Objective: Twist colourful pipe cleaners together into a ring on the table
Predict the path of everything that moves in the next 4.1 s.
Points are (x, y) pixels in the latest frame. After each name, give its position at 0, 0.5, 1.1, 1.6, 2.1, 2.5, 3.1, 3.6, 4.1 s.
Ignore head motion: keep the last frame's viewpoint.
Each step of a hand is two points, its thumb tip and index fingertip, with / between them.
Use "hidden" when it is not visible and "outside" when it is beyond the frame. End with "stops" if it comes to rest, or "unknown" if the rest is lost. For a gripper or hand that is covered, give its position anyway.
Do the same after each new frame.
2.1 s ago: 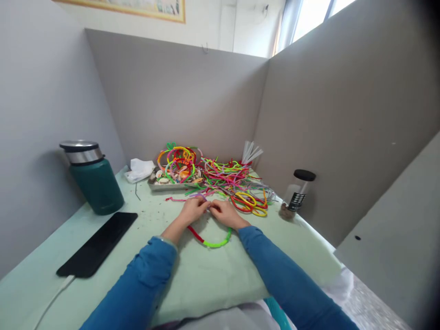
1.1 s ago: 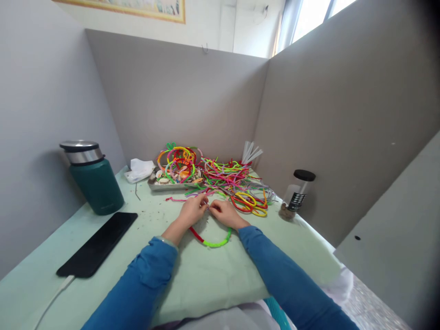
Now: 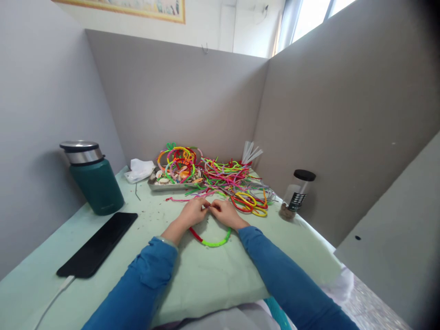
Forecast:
left hand: (206, 209)/(211, 207) (206, 208)/(209, 209) stops

